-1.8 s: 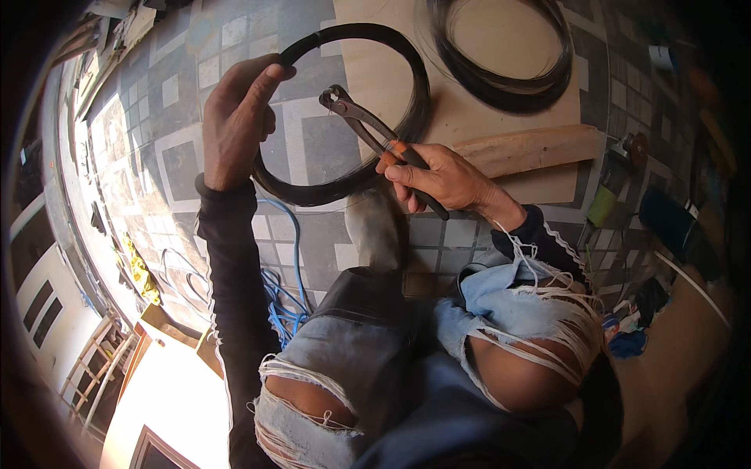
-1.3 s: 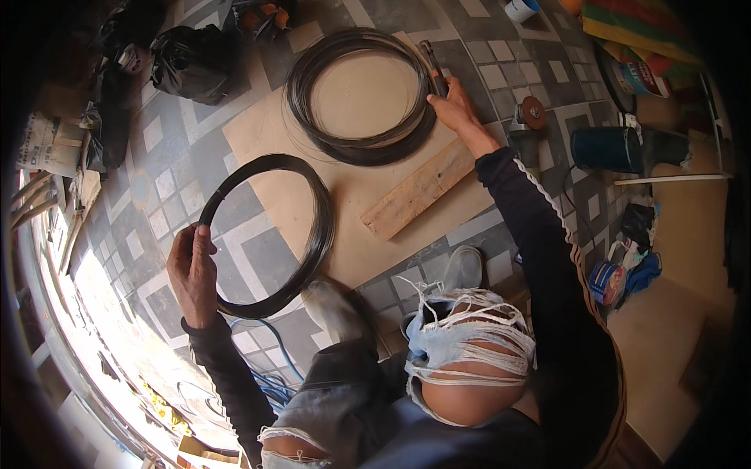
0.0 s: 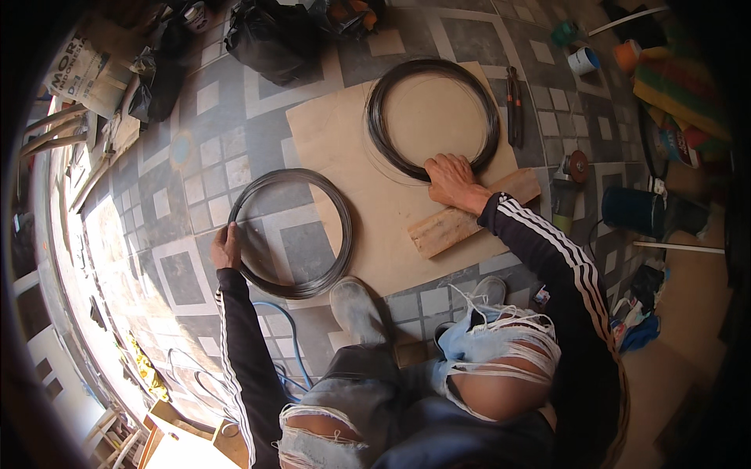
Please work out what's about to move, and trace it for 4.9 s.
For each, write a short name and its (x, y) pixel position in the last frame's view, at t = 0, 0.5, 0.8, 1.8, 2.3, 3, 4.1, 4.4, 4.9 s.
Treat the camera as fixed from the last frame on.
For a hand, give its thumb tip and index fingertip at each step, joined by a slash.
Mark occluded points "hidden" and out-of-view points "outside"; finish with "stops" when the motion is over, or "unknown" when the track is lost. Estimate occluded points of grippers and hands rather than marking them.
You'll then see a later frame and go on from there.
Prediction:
large loose black wire coil: (432, 122) (447, 108) (473, 89) (301, 192) (357, 209) (370, 217) (354, 220) stops
left hand: (232, 222)/(232, 226) (229, 214)/(219, 211) (273, 187)/(270, 176) (260, 167)/(302, 191) (295, 245)/(328, 272) (348, 244)/(364, 261) (316, 249)/(333, 263) (316, 249)/(332, 263) (321, 253)/(336, 265)
right hand: (439, 180)/(436, 173) (459, 153)/(471, 146) (514, 78)/(523, 68) (395, 224)/(406, 157) (437, 64)/(428, 31) (506, 20)/(469, 20) (403, 110)/(390, 86) (371, 154)/(354, 141) (345, 159)/(329, 150)

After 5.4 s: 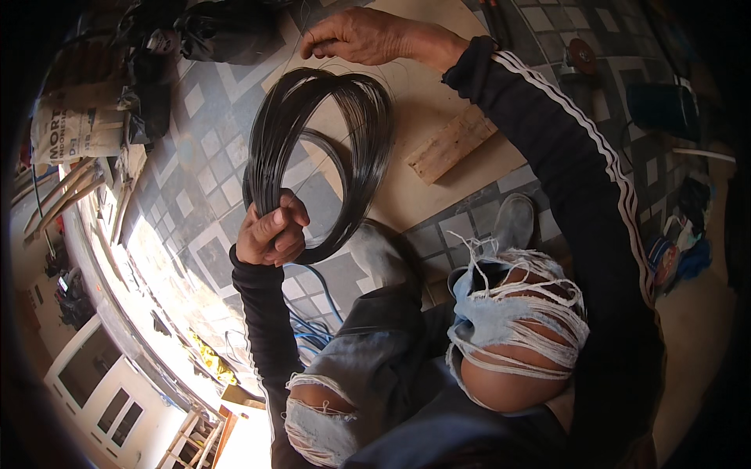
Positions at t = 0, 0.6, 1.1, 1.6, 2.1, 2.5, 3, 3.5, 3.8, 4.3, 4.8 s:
large loose black wire coil: (322, 162) (271, 153) (259, 156) (238, 159) (234, 169) (244, 144) (297, 93) (281, 105) (302, 97) (337, 90) (330, 102)
left hand: (271, 212)/(296, 221) (213, 201)/(240, 205) (194, 188)/(216, 185) (163, 192)/(180, 185) (170, 181)/(190, 162) (211, 118)/(239, 82) (297, 83)/(317, 79) (285, 89)/(296, 93) (362, 106)/(334, 81) (428, 139)/(401, 111) (264, 93)/(251, 95)
right hand: (312, 48)/(303, 48) (335, 21)/(334, 22) (368, 73)/(369, 76) (342, 117)/(340, 124) (343, 113)/(356, 84) (294, 230)/(280, 187) (313, 179)/(323, 168) (309, 198)/(313, 170) (318, 71)/(317, 72) (356, 83)/(346, 80) (371, 92)/(361, 92)

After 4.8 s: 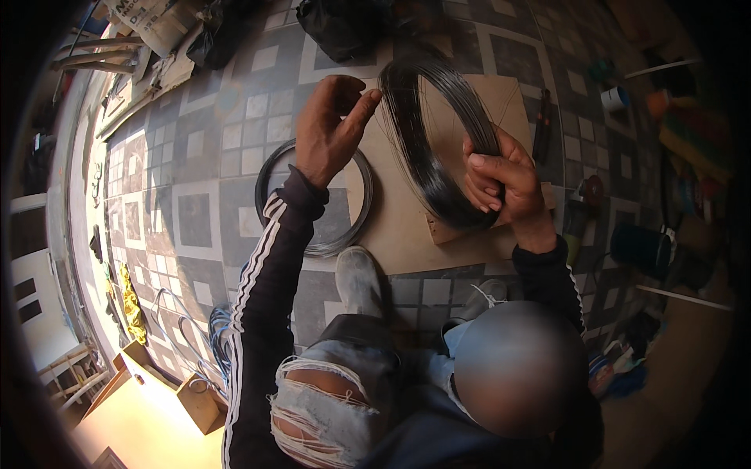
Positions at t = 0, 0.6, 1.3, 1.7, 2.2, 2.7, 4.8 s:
large loose black wire coil: (440, 143) (432, 149) (388, 96) (377, 132) (387, 137) (385, 136) (368, 89)
left hand: (386, 99)/(365, 92) (390, 88)/(375, 69) (387, 75)/(422, 72) (390, 127)/(404, 120) (404, 140)/(413, 136) (401, 142)/(405, 137) (356, 58)/(371, 67)
right hand: (476, 155)/(465, 151) (488, 169)/(476, 165) (402, 181)/(399, 142) (422, 198)/(403, 165) (429, 83)/(428, 88) (415, 55)/(415, 60) (551, 130)/(541, 133)

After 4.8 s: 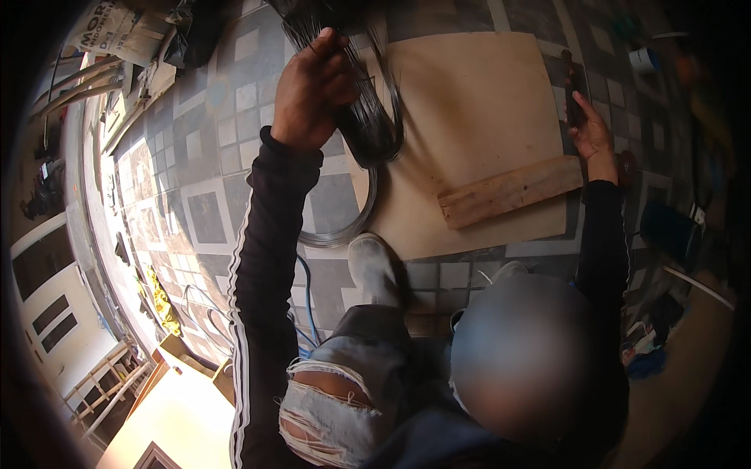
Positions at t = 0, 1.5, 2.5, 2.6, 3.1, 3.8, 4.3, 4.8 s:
large loose black wire coil: (346, 70) (387, 80) (384, 87) (381, 87) (371, 88) (355, 86) (353, 90) (340, 131)
pincers with orange and black handles: (574, 91) (507, 114) (505, 112) (504, 112) (482, 145) (509, 164) (482, 161) (535, 260)
left hand: (324, 36)/(345, 43) outside/(403, 15) (417, 5)/(412, 24) (413, 5)/(409, 22) (392, 11)/(390, 30) (361, 29)/(371, 45) (323, 61)/(336, 79) (306, 185)/(311, 198)
right hand: (578, 94)/(566, 97) (562, 139)/(505, 106) (538, 115)/(545, 110) (524, 127)/(540, 115) (487, 165)/(505, 161) (498, 167)/(486, 172) (481, 177)/(473, 163) (554, 285)/(542, 262)

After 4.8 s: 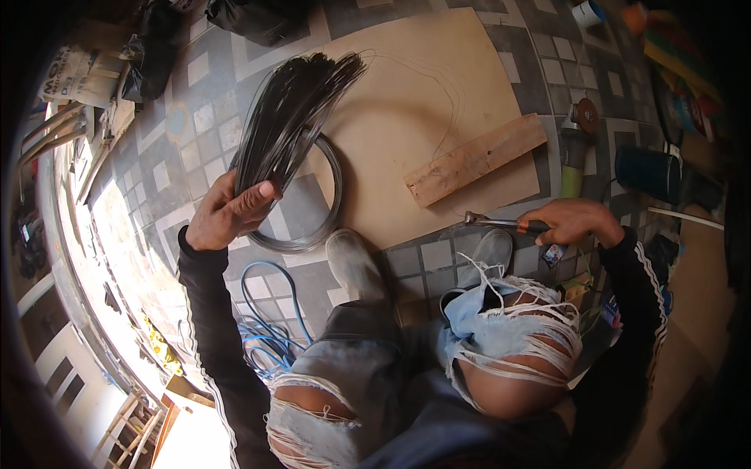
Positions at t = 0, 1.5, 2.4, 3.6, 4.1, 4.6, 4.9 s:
large loose black wire coil: (291, 127) (326, 218) (327, 218) (321, 212) (262, 191) (268, 144) (294, 111)
pincers with orange and black handles: (516, 225) (438, 160) (436, 164) (438, 158) (472, 65) stops
left hand: (266, 184)/(275, 198) (332, 300)/(328, 291) (332, 300)/(329, 291) (323, 292)/(316, 289) (223, 245)/(241, 248) (204, 249)/(244, 261) (165, 202)/(208, 213)
right hand: (540, 244)/(523, 225) (461, 178)/(448, 166) (458, 182)/(442, 164) (444, 181)/(445, 168) (472, 72)/(481, 68) (367, 126)/(376, 84) (388, 71)/(374, 50)

